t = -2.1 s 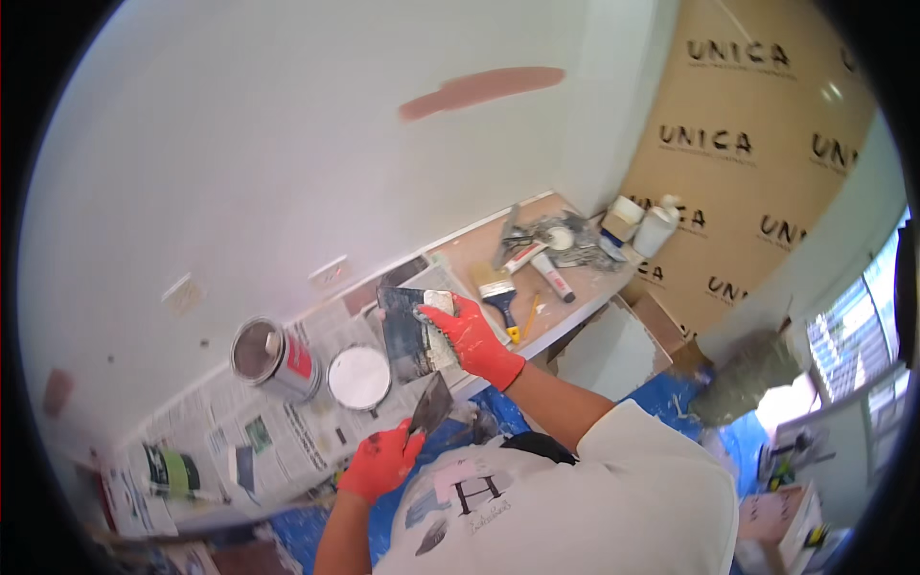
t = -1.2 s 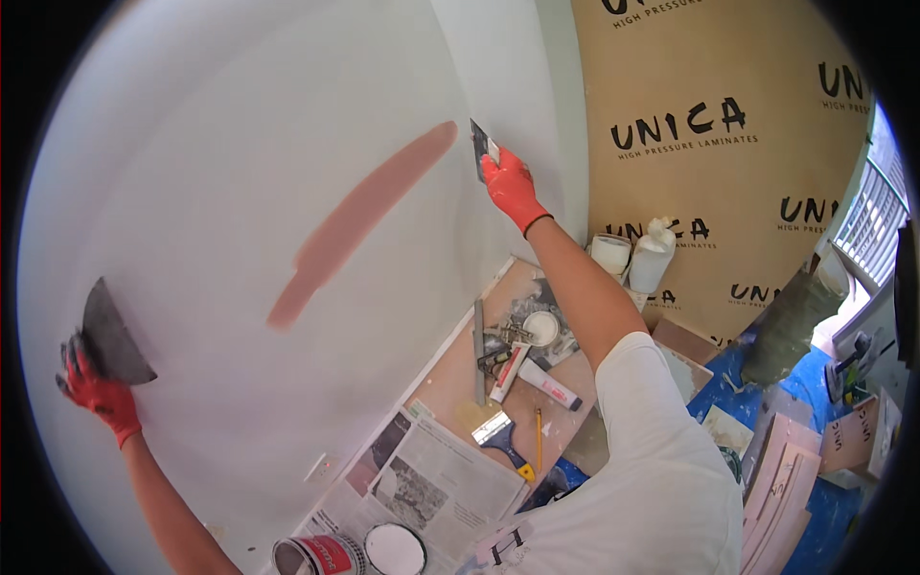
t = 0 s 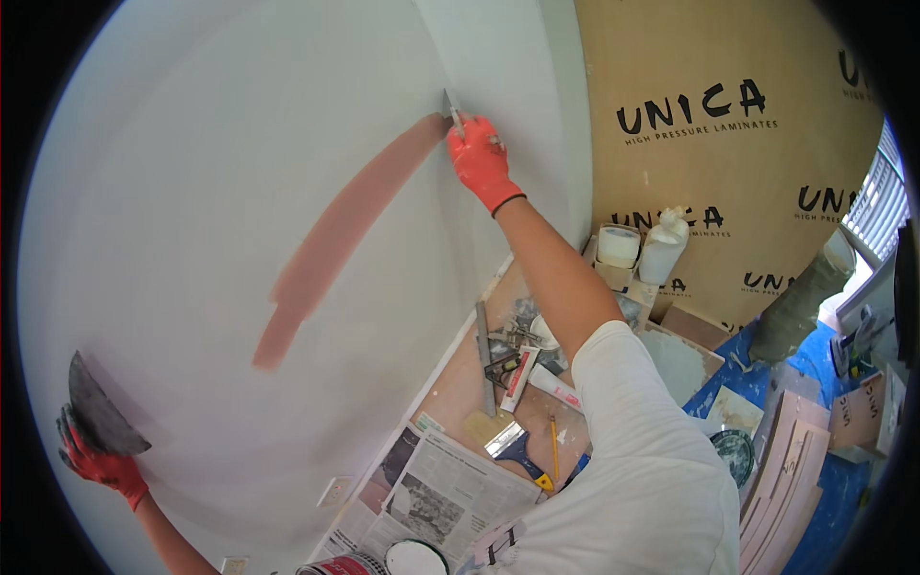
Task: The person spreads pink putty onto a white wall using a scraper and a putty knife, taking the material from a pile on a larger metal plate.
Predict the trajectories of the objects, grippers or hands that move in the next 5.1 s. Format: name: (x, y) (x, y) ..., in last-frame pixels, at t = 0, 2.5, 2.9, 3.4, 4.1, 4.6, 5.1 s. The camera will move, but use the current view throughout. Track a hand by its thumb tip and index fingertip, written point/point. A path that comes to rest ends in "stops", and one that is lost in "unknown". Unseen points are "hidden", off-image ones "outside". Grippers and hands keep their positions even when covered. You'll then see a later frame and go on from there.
rectangular steel scraper with white grip: (453, 115) (421, 132) (353, 197) (270, 307) (464, 121) (426, 130) (309, 259)
right hand: (452, 137)/(456, 125) (425, 154)/(426, 139) (354, 235)/(363, 204) (278, 342)/(280, 301) (462, 143)/(469, 118) (426, 155)/(431, 131) (313, 305)/(317, 250)

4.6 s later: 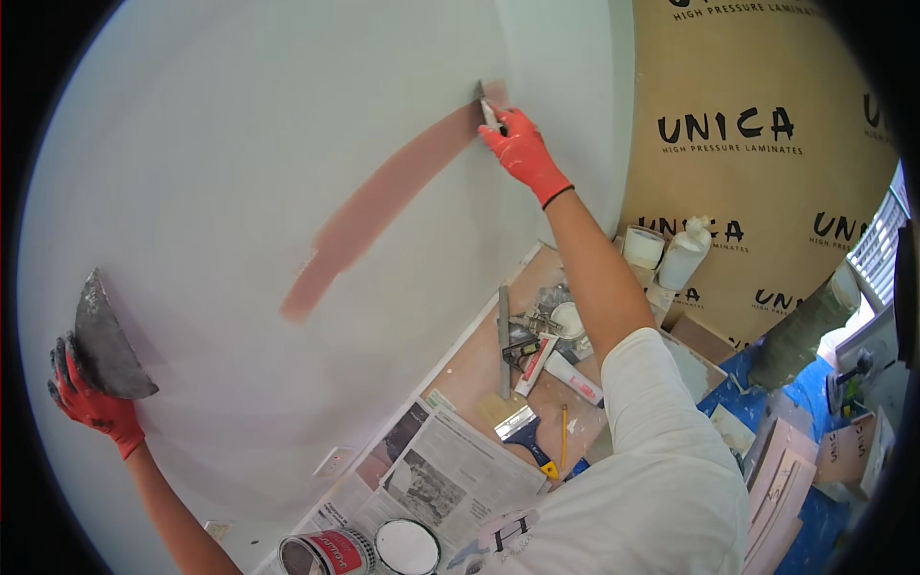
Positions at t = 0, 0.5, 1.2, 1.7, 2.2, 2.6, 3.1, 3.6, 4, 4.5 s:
rectangular steel scraper with white grip: (484, 106) (359, 207) (318, 318) (523, 139) (500, 300) (471, 420) outside (548, 242) (528, 126) (524, 124)
wide triangular putty knife: (106, 342) (112, 330) (119, 337) (109, 351) (116, 370) (414, 527) outside outside (422, 526) (439, 467)
left hand: (98, 354)/(66, 339) (92, 350)/(67, 330) (95, 354)/(69, 334) (97, 358)/(68, 340) (101, 395)/(77, 370) (404, 568)/(415, 556) outside outside (435, 558)/(455, 554) (458, 508)/(468, 503)
right hand: (483, 129)/(488, 108) (356, 254)/(367, 200) (338, 334)/(338, 296) (528, 143)/(531, 136) (532, 294)/(513, 283) (500, 453)/(507, 397) outside/(487, 564) (545, 265)/(544, 262) (524, 147)/(529, 137) (518, 163)/(509, 153)

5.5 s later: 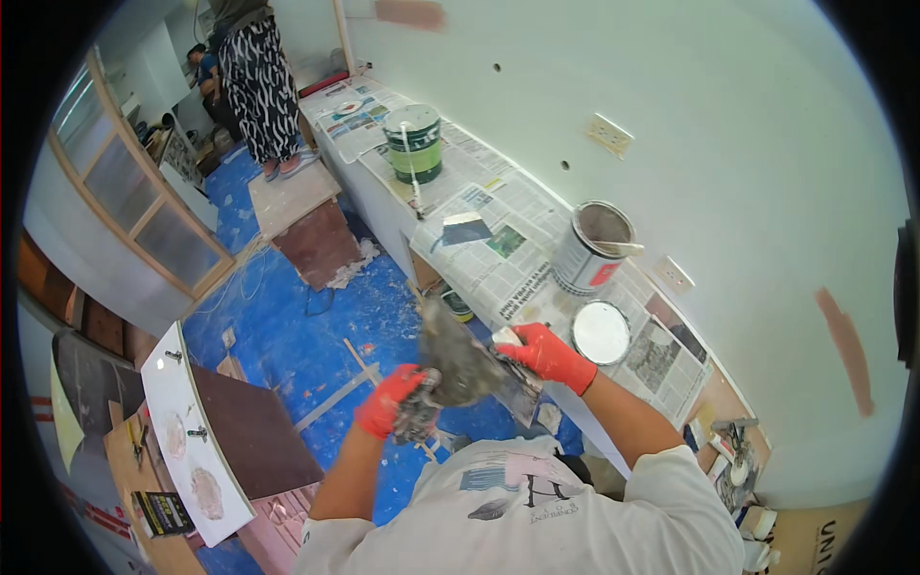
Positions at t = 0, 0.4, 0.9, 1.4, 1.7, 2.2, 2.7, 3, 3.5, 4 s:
rectangular steel scraper with white grip: (516, 385) (458, 246) (415, 193) (434, 123) (376, 164) (349, 148) (406, 170) (500, 194) (452, 208) (413, 170)
wide triangular putty knife: (456, 359) (385, 273) (375, 209) (353, 163) (335, 161) (360, 171) (390, 183) (429, 174) (440, 208) (454, 166)
left hand: (430, 378)/(437, 396) (370, 307)/(379, 309) (376, 231)/(367, 241) (346, 179)/(352, 189) (335, 169)/(342, 179) (352, 172)/(359, 193) (386, 190)/(398, 205) (405, 189)/(417, 198) (405, 205)/(417, 211) (420, 197)/(433, 187)
right hand: (503, 358)/(493, 329) (465, 254)/(462, 239) (418, 189)/(422, 187) (426, 141)/(433, 125) (375, 181)/(384, 160) (351, 147)/(359, 151) (399, 169)/(405, 170) (487, 207)/(497, 201) (433, 227)/(442, 217) (409, 190)/(424, 170)

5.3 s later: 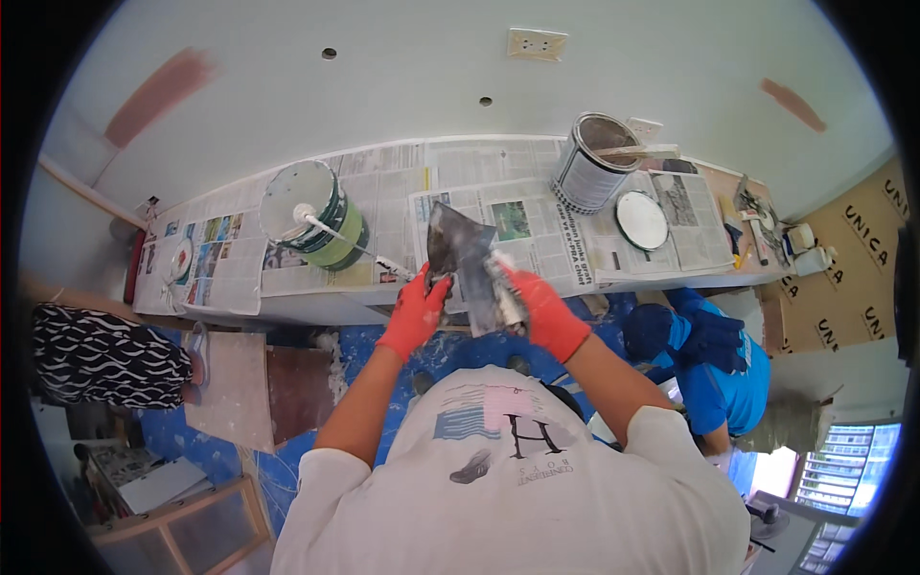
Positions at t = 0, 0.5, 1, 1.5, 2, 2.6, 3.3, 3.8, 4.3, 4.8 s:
rectangular steel scraper with white grip: (486, 292) (464, 235) (580, 242) (475, 315) (397, 297) (539, 284) (607, 312) (660, 301) (650, 181) (662, 166)
wide triangular putty knife: (451, 239) (428, 261) (387, 304) (452, 276) (400, 252) (413, 269) (456, 243) (465, 222) (548, 129) (577, 127)
wooden stir stick: (635, 151) (635, 151) (635, 151) (635, 151) (635, 151) (635, 151) (635, 151) (635, 151) (623, 132) (637, 125)
left hand: (445, 285)/(433, 261) (427, 290)/(447, 307) (373, 329)/(397, 348) (435, 305)/(428, 289) (373, 277)/(387, 310) (386, 287)/(407, 297) (441, 256)/(456, 258) (454, 243)/(464, 245) (540, 174)/(540, 164) (589, 178)/(581, 145)
right hand: (515, 259)/(503, 271) (475, 260)/(481, 235) (588, 231)/(582, 237) (493, 296)/(478, 306) (423, 302)/(429, 283) (557, 282)/(550, 278) (616, 300)/(627, 292) (673, 271)/(671, 267) (630, 141)/(626, 131) (627, 133)/(622, 125)

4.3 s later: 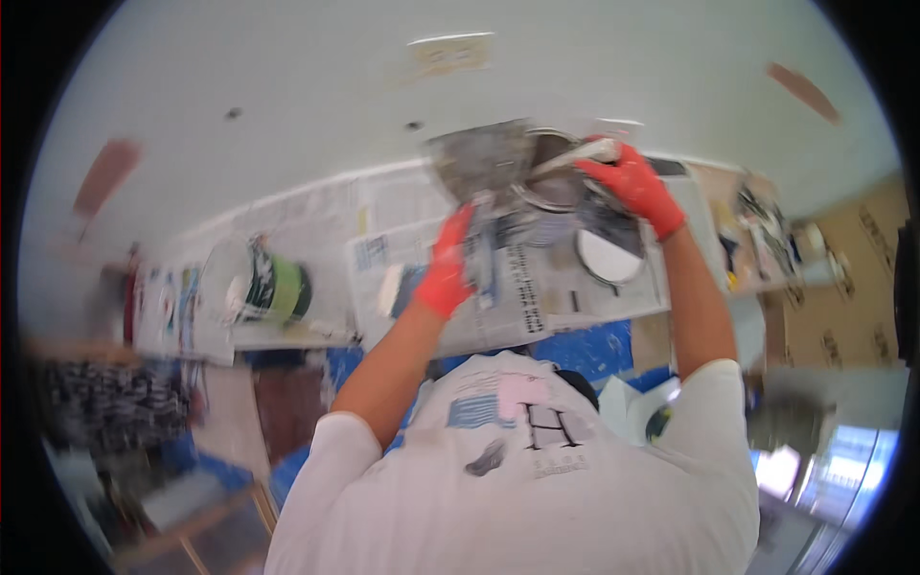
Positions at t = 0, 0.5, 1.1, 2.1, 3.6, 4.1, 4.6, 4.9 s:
rectangular steel scraper with white grip: (609, 220) (626, 201) (628, 191) (783, 204) hidden (716, 341) (631, 295) (592, 337)
wide triangular putty knife: (479, 161) (510, 159) (520, 158) (520, 186) (508, 173) (516, 177) (446, 211) (384, 238)
wooden stir stick: (572, 158) (589, 149) (594, 141) (711, 121) (587, 209) (677, 211) (590, 162) (590, 162)
left hand: (467, 224)/(474, 203) (526, 225)/(516, 182) (527, 220)/(519, 183) (483, 197)/(498, 217) (466, 192)/(487, 200) (477, 203)/(492, 204) (418, 238)/(436, 259) (379, 268)/(404, 282)
right hand: (582, 169)/(579, 152) (577, 160)/(573, 146) (603, 156)/(588, 145) (788, 111)/(766, 103) (652, 309)/(622, 297) (699, 263)/(714, 211) (636, 236)/(612, 247) (605, 312)/(594, 299)

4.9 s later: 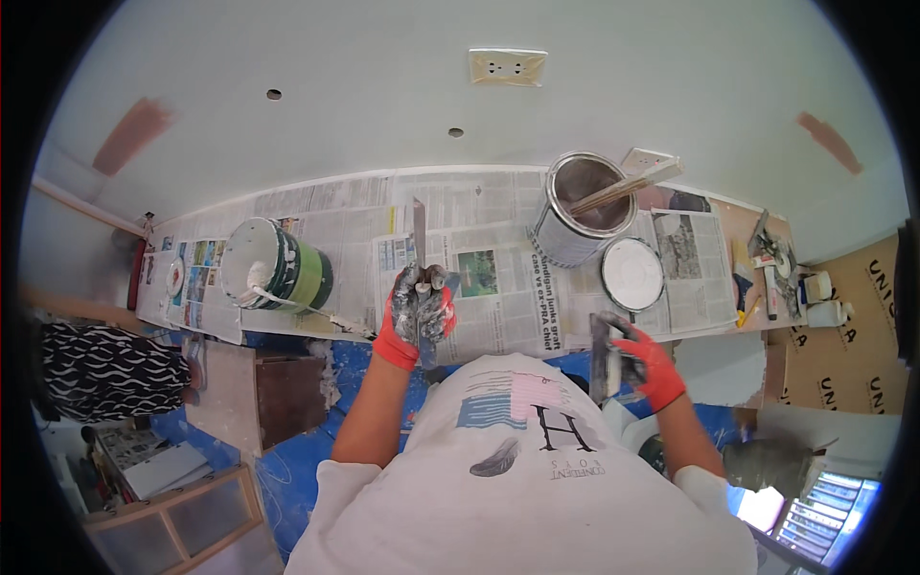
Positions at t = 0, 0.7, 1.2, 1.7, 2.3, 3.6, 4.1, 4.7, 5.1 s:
rectangular steel scraper with white grip: (607, 358) (427, 246) (483, 256) (495, 260) (543, 322) (506, 261) (488, 254) (501, 334) (537, 357)
wide triangular putty knife: (420, 237) (414, 289) (433, 307) (440, 316) (448, 289) (450, 311) (441, 317) (405, 289) (423, 287)
left hand: (410, 266)/(435, 284) (387, 313)/(406, 333) (397, 334)/(389, 320) (410, 337)/(396, 340) (424, 320)/(429, 300) (424, 333)/(414, 321) (408, 359)/(412, 333) (395, 306)/(418, 305) (416, 324)/(418, 308)
right hand: (622, 335)/(612, 321) (440, 257)/(437, 238) (502, 282)/(496, 258) (521, 295)/(498, 276) (546, 301)/(554, 296) (513, 306)/(490, 293) (505, 289)/(483, 275) (501, 314)/(515, 301) (534, 335)/(556, 326)

